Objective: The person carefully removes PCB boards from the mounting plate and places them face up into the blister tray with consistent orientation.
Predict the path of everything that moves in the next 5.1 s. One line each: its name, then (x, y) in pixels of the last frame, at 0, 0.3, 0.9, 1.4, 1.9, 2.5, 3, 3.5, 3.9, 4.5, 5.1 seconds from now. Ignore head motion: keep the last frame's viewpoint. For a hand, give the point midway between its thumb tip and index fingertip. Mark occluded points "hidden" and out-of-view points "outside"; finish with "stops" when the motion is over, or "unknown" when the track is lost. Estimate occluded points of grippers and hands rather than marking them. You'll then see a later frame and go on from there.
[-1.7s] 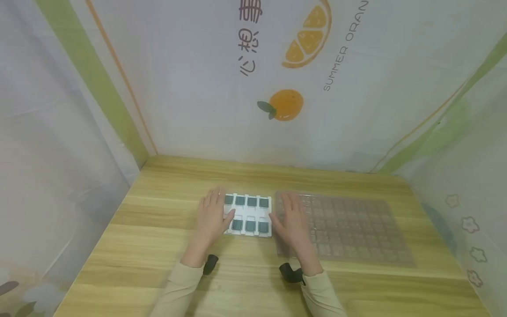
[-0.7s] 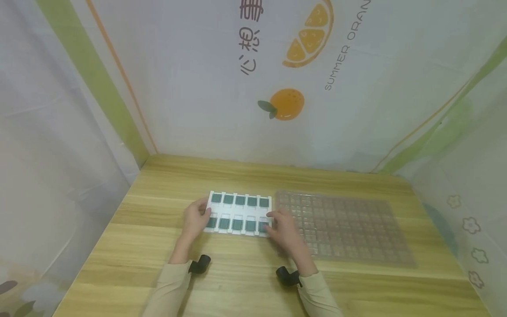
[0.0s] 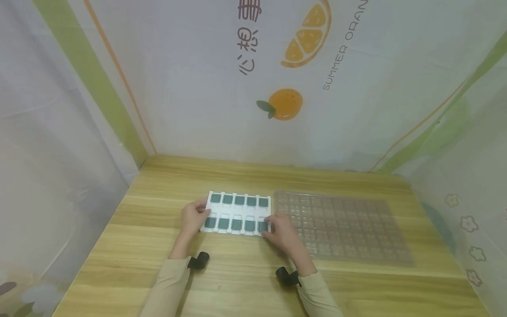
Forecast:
small green PCB board: (262, 226) (263, 226) (263, 226) (262, 226) (262, 226) (264, 223) (270, 217) (276, 213) (280, 207) (282, 198) (282, 197)
right hand: (259, 229) (259, 229) (260, 229) (260, 229) (260, 229) (261, 226) (267, 221) (272, 216) (276, 210) (279, 200) (280, 198)

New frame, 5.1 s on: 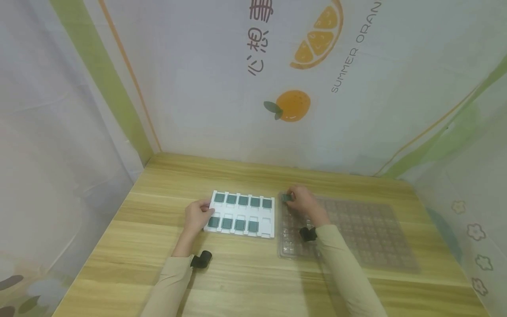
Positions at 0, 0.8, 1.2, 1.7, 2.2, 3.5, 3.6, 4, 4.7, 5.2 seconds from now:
right hand: (284, 200) (285, 199) (284, 201) (277, 207) (272, 210) (252, 227) (252, 227) (251, 228) (251, 227) (256, 223)

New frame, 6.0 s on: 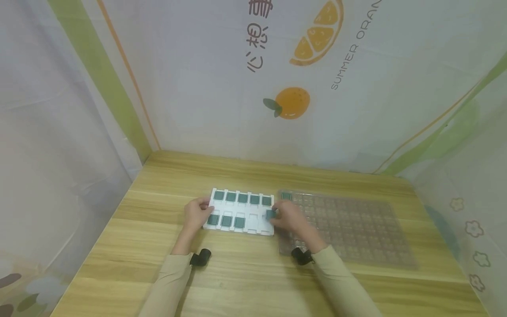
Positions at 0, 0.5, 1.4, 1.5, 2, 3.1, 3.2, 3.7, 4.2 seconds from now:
small green PCB board: (271, 214) (283, 208) (297, 199) stops
right hand: (268, 217) (280, 210) (294, 200) (294, 200) (295, 199) (285, 206) (282, 206) (276, 207) (266, 210)

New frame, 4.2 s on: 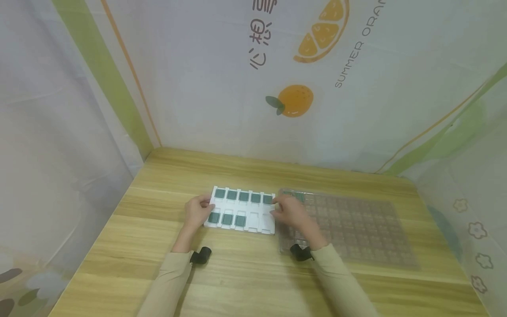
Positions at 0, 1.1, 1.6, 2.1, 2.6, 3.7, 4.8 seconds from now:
small green PCB board: (240, 220) (240, 220) (240, 220) (240, 221) (240, 220) (251, 216) (276, 210)
right hand: (268, 209) (247, 213) (241, 217) (238, 221) (239, 221) (248, 217) (273, 213)

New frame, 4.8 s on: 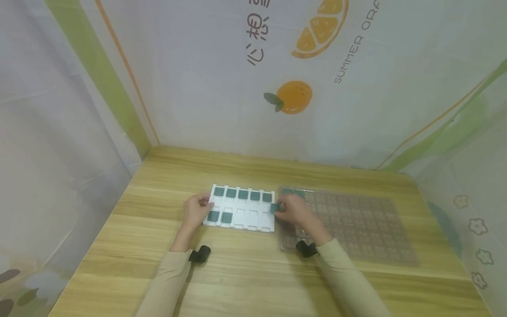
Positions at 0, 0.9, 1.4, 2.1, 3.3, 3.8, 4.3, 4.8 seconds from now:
small green PCB board: (275, 208) (296, 202) (305, 199) (309, 195) hidden hidden hidden (309, 196)
right hand: (272, 211) (294, 205) (305, 200) (308, 197) (297, 202) (291, 201) (281, 204) (268, 208)

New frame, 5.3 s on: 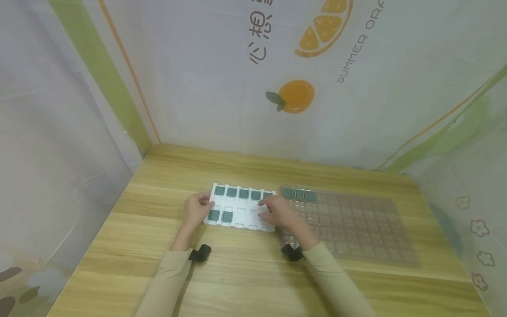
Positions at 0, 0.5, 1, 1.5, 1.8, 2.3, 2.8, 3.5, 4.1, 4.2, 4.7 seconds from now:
small green PCB board: (227, 217) (227, 217) (227, 217) (227, 217) (227, 216) (231, 214) (240, 212) (249, 212) (264, 208) (267, 207) (280, 204)
right hand: (255, 211) (242, 214) (230, 216) (224, 217) (224, 217) (228, 215) (236, 213) (246, 214) (261, 210) (264, 209) (277, 207)

